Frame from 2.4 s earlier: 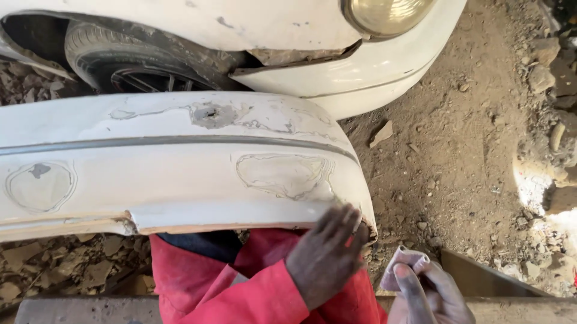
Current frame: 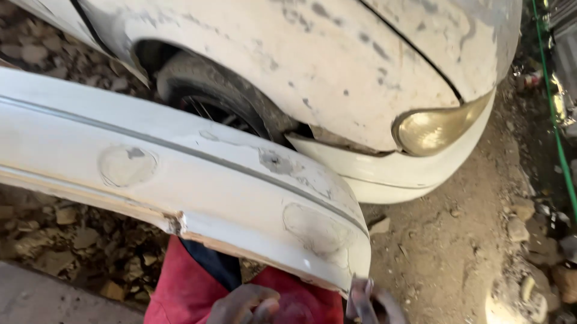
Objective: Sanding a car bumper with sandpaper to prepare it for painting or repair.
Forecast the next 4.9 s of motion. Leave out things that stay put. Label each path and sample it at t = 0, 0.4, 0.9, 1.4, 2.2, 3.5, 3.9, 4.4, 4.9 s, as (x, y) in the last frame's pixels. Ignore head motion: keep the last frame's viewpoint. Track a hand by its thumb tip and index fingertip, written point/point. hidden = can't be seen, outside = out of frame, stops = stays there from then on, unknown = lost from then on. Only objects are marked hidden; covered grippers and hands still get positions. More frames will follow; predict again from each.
detached white car bumper: (203, 180) (199, 180) (197, 182) (196, 183) (198, 182) (194, 181) (195, 181) (218, 178) (231, 186)
folded piece of sandpaper: (359, 295) (328, 254) (316, 253) (306, 245) (303, 248) (293, 240) (293, 234) (361, 299) outside
left hand: (278, 293)/(280, 308) (303, 272)/(308, 267) (306, 273)/(308, 276) (306, 275)/(307, 272) (309, 274)/(308, 276) (297, 273)/(303, 266) (299, 272)/(303, 264) (310, 294)/(302, 261) (334, 308)/(339, 269)
right hand: (357, 291)/(349, 286) (327, 254)/(328, 245) (313, 249)/(313, 245) (304, 242)/(304, 237) (305, 246)/(299, 242) (296, 240)/(293, 233) (295, 235)/(294, 227) (359, 297)/(357, 294) outside

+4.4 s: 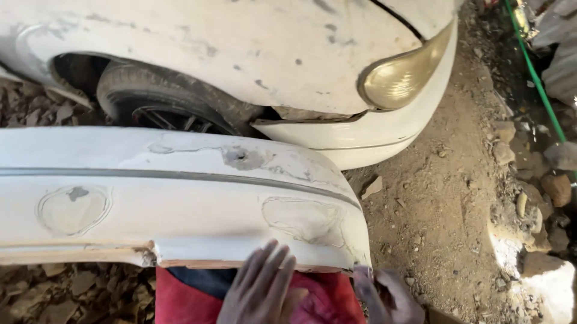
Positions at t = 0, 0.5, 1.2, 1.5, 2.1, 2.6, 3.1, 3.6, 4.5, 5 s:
detached white car bumper: (180, 193) (201, 197) (205, 194) (204, 199) (202, 199) (205, 195) (207, 197) (207, 197) (189, 201) (188, 199)
folded piece of sandpaper: (362, 277) outside outside outside outside outside outside (411, 307) (330, 249) (301, 241)
left hand: (309, 289)/(292, 258) (339, 291)/(334, 253) (375, 320)/(385, 289) (383, 304)/(385, 290) (365, 284)/(366, 264) (382, 316)/(389, 297) (378, 308)/(359, 309) (326, 293)/(315, 320) (323, 270)/(322, 268) (325, 274)/(321, 264)
right hand: (360, 276)/(357, 272) outside outside outside outside outside (416, 318)/(420, 320) (414, 303)/(420, 305) (332, 247)/(331, 243) (306, 241)/(301, 237)

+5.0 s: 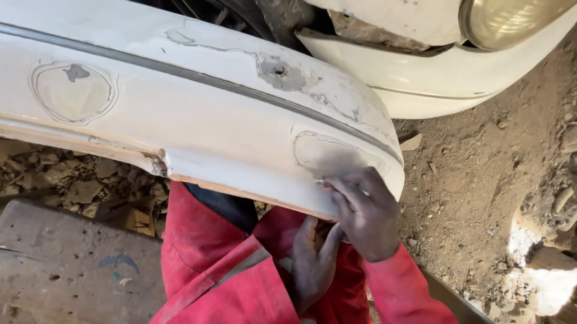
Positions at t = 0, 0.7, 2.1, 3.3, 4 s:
detached white car bumper: (200, 103) (193, 103) stops
folded piece of sandpaper: (326, 184) (342, 193) (337, 192) (307, 177) (334, 187)
left hand: (343, 223)/(340, 211) (343, 220)/(343, 216) (339, 218)/(339, 215) (331, 215)/(331, 221) (338, 215)/(339, 215)
right hand: (331, 184)/(327, 178) (344, 193)/(343, 187) (343, 191)/(339, 188) (311, 175)/(303, 170) (333, 184)/(337, 186)

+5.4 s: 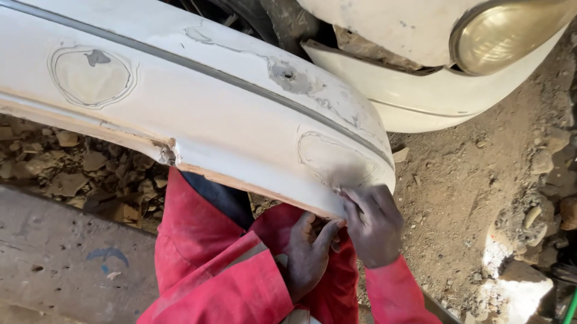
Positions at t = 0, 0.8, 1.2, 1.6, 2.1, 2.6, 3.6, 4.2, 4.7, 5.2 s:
detached white car bumper: (212, 95) (212, 95) (214, 94) (215, 96) (220, 100) (225, 97) (255, 116) (267, 121) (264, 119) (263, 117)
folded piece of sandpaper: (343, 193) (352, 200) (357, 202) (366, 205) (378, 211) (370, 207) (391, 300) (399, 321) (393, 314) (383, 309)
left hand: (341, 221)/(339, 221) (338, 223)/(335, 213) (340, 223)/(338, 221) (341, 222)/(336, 226) (344, 224)/(341, 223) (339, 222)/(337, 215) (361, 262)/(378, 236) (360, 259)/(379, 229) (361, 252)/(381, 224) (376, 245)/(391, 239)
right hand: (345, 192)/(342, 188) (349, 202)/(354, 197) (357, 205)/(356, 198) (366, 206)/(364, 201) (376, 209)/(379, 206) (371, 207)/(371, 202) (391, 301)/(392, 292) (398, 319)/(399, 306) (393, 311)/(390, 300) (386, 306)/(378, 295)

